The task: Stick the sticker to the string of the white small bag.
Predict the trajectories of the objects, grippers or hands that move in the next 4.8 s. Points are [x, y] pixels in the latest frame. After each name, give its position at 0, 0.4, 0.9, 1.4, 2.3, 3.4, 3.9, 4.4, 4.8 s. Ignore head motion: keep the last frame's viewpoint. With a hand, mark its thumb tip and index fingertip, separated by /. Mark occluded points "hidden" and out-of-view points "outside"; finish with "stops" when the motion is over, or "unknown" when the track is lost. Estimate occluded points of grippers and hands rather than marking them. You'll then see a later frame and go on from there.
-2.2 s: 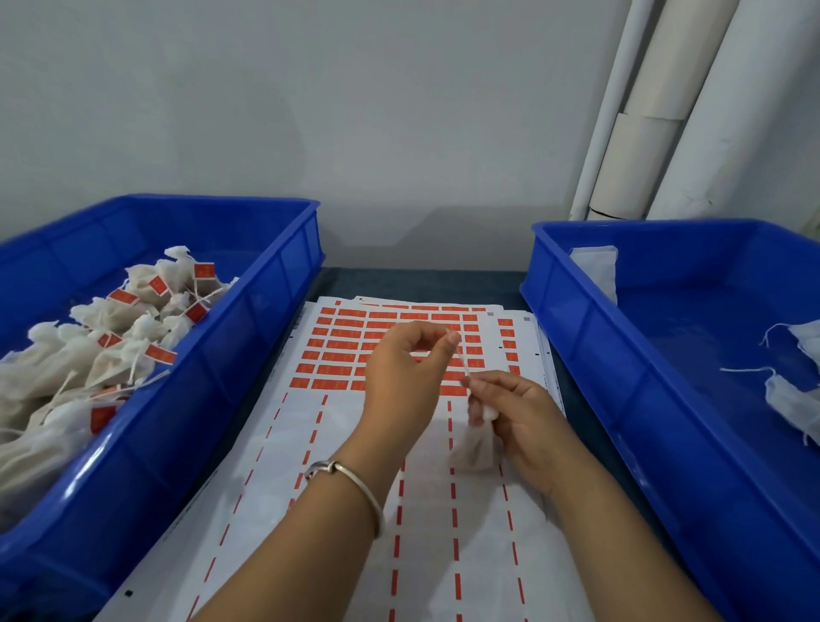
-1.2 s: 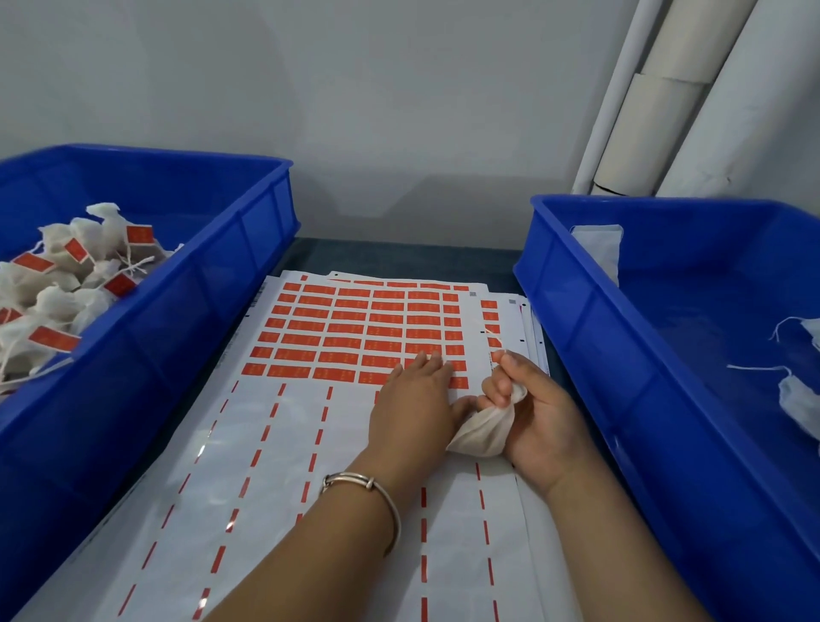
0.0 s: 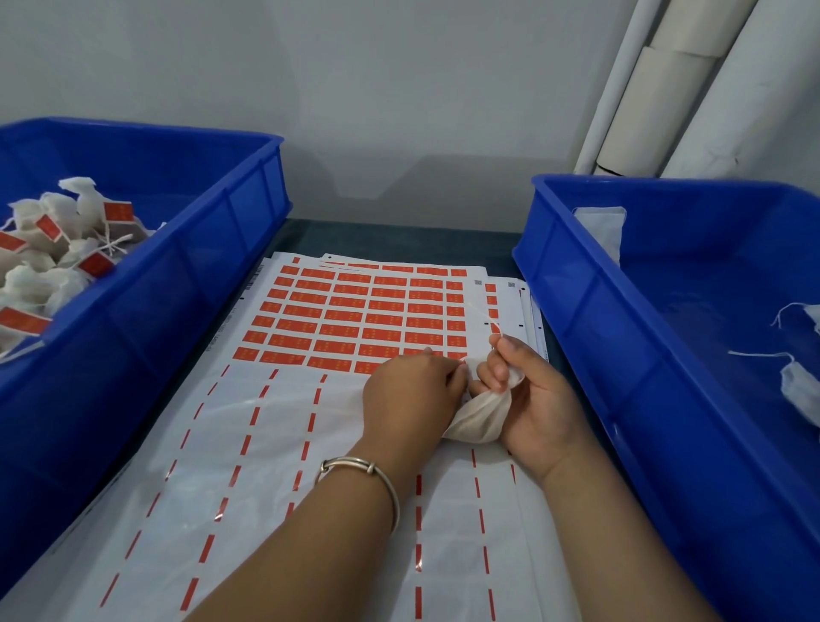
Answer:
small white drawstring bag: [480, 415] [479, 416] [481, 417] [482, 415] [480, 415] [484, 414] [487, 417] [483, 417] [502, 420]
left hand: [464, 356]/[454, 374] [468, 363]/[457, 366] [468, 359]/[461, 355] [466, 363]/[461, 367] [455, 355]/[450, 364] [466, 364]/[459, 350] [466, 364]/[458, 365] [463, 366]/[457, 352] [457, 362]/[459, 359]
right hand: [498, 337]/[475, 329] [496, 336]/[474, 329] [494, 336]/[485, 338] [495, 336]/[476, 330] [496, 336]/[480, 330] [508, 337]/[495, 335] [507, 336]/[489, 334] [507, 336]/[487, 330] [509, 345]/[505, 347]

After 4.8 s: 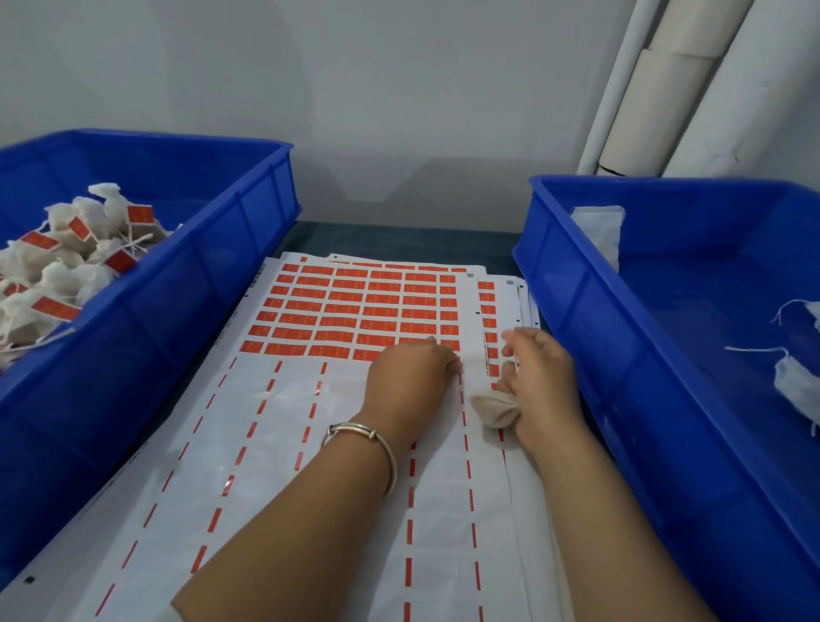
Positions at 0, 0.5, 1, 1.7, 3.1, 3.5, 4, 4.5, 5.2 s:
small white drawstring bag: [496, 408] [500, 419] [507, 419] [498, 420] [498, 421] [484, 424] [400, 413] [383, 435] [376, 445]
red sticker: [450, 359] [450, 358] [459, 349] [457, 352] [430, 339] [407, 331] [397, 337] [415, 354] [420, 367]
left hand: [453, 353]/[457, 351] [440, 346]/[440, 335] [466, 359]/[462, 343] [461, 355]/[462, 339] [420, 326]/[426, 339] [395, 319]/[405, 332] [380, 325]/[385, 323] [398, 345]/[420, 361] [402, 360]/[410, 369]
right hand: [503, 336]/[499, 338] [471, 345]/[467, 352] [478, 348]/[473, 340] [473, 347]/[482, 332] [476, 348]/[481, 339] [501, 356]/[493, 333] [402, 359]/[408, 302] [423, 347]/[435, 308] [423, 345]/[441, 308]

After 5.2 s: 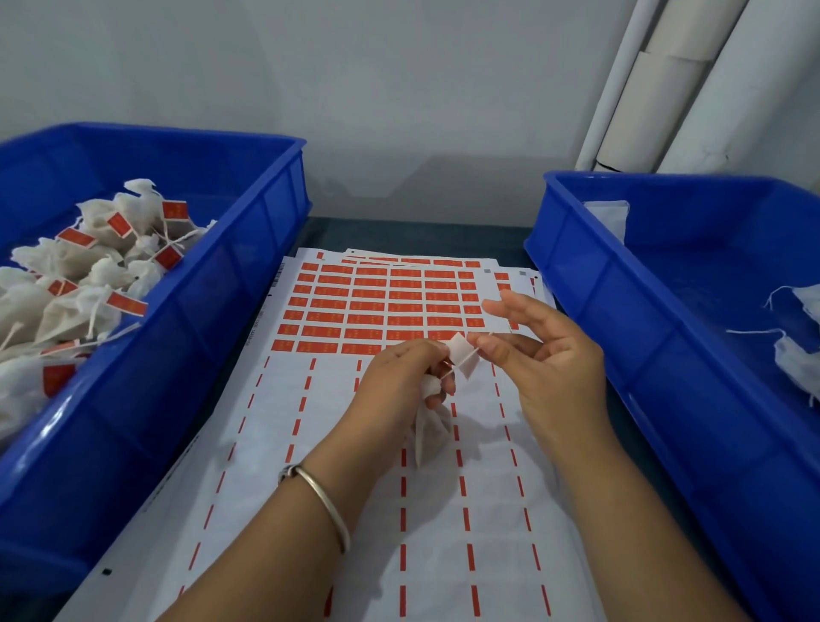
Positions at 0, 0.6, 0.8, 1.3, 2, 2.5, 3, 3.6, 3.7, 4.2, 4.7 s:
small white drawstring bag: [430, 427] [430, 429] [429, 429] [429, 438] [424, 441] [425, 447] [425, 431] [422, 425] [419, 420] [374, 356] outside
red sticker: [463, 354] [470, 357] [469, 359] [464, 362] [459, 366] [465, 376] [451, 359] [459, 347] [461, 346] [394, 312] outside
left hand: [446, 347]/[452, 356] [456, 362]/[458, 371] [461, 361]/[465, 382] [463, 347]/[476, 358] [441, 357]/[449, 358] [461, 359]/[455, 353] [447, 333]/[455, 359] [460, 346]/[461, 356] [459, 361]/[452, 368] [389, 301]/[382, 298] outside
right hand: [476, 331]/[494, 296] [481, 333]/[498, 297] [480, 332]/[498, 296] [472, 335]/[492, 299] [471, 334]/[488, 300] [472, 337]/[488, 299] [450, 348]/[477, 298] [463, 339]/[487, 310] [466, 336]/[491, 307] [453, 342]/[449, 335] [447, 357]/[434, 356]

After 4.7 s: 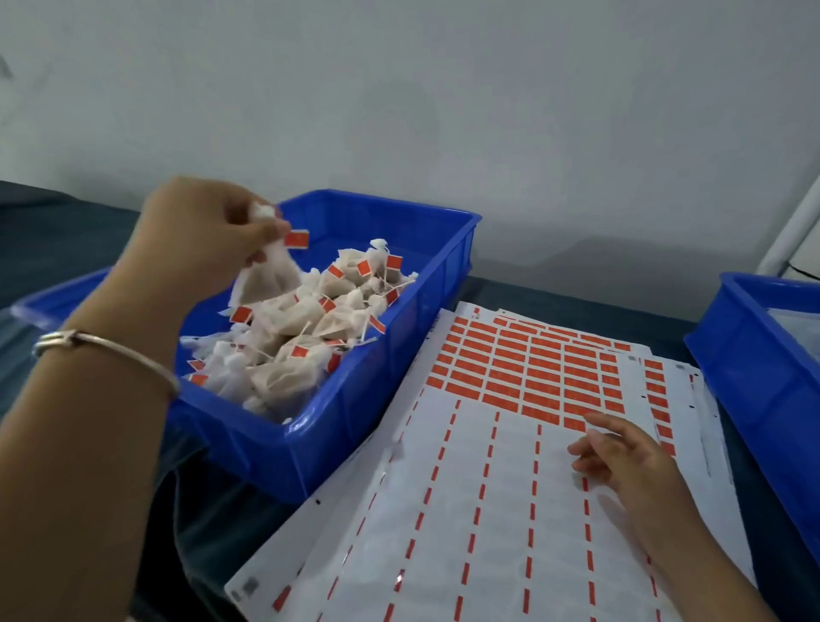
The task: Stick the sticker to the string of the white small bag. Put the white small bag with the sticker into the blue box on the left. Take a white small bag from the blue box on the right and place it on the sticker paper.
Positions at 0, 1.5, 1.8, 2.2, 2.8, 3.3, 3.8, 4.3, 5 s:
small white drawstring bag: [801, 332] [801, 332] [801, 332] [796, 329] outside [612, 337] [634, 433] [645, 445] [650, 458]
left hand: [287, 219]/[280, 225] [643, 487]/[618, 428] [639, 491]/[612, 430] [638, 491]/[613, 431] [640, 489]/[611, 430] [593, 405]/[562, 373] [607, 421]/[600, 392] [610, 430]/[622, 424] [570, 393]/[567, 384]
right hand: [593, 425]/[580, 421] [787, 355]/[778, 363] [762, 366]/[773, 369] [766, 361]/[762, 366] outside [613, 327]/[617, 330] [621, 418]/[630, 400] [608, 427]/[609, 398] [613, 427]/[626, 425]

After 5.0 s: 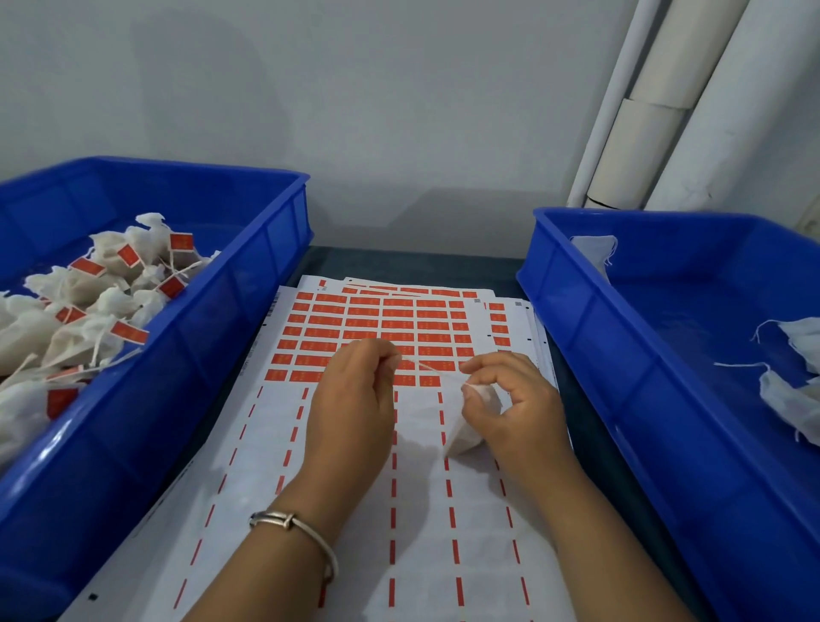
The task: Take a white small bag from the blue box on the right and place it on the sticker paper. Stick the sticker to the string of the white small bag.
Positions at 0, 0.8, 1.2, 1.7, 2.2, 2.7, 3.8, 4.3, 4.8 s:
small white drawstring bag: [471, 418] [491, 400] [495, 387] [447, 424] [443, 426] [451, 411] [467, 429] [474, 420] [462, 419]
left hand: [402, 361]/[399, 351] [376, 356]/[375, 351] [455, 423]/[463, 419] [454, 396]/[465, 399] [430, 377]/[438, 388] [428, 375]/[441, 387] [445, 381]/[440, 386] [462, 406]/[460, 379] [458, 402]/[448, 395]
right hand: [451, 385]/[460, 380] [469, 385]/[461, 390] [474, 374]/[468, 359] [427, 418]/[423, 417] [416, 428]/[426, 415] [433, 402]/[438, 395] [451, 391]/[437, 399] [464, 376]/[453, 362] [454, 383]/[444, 368]

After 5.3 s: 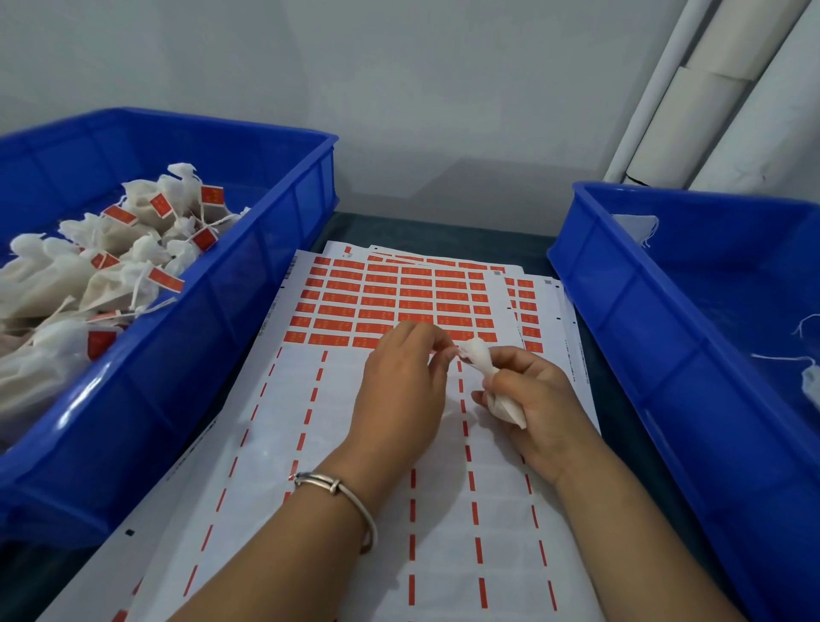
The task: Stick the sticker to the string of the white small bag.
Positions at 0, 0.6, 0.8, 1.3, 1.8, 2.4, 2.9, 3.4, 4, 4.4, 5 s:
small white drawstring bag: [497, 389] [493, 403] [495, 422] [516, 385] [510, 394] [533, 386] [549, 397] [572, 409] [566, 409] stops
white sheet of red stickers: [388, 400] [388, 400] [388, 400] [388, 400] [388, 400] [388, 400] [389, 391] [396, 381] [395, 380] [394, 382] [390, 390]
red sticker: hidden [449, 349] [449, 349] [449, 349] [449, 349] [449, 349] [455, 348] [461, 345] [464, 344] [464, 344] [425, 333]
left hand: [454, 349]/[453, 341] [413, 326]/[412, 318] [435, 326]/[434, 316] [452, 305]/[444, 282] [476, 364]/[438, 320] [453, 345]/[441, 319] [446, 338]/[441, 315] [473, 356]/[464, 317] [472, 356]/[465, 327] [467, 348]/[464, 328] [407, 316]/[416, 326]
right hand: [473, 369]/[473, 351] [464, 389]/[459, 346] [461, 375]/[441, 353] [498, 310]/[490, 308] [495, 318]/[482, 320] [520, 316]/[523, 314] [494, 336]/[508, 331] [507, 347]/[491, 332] [511, 347]/[486, 333] [513, 349]/[487, 335] [513, 341]/[508, 335]

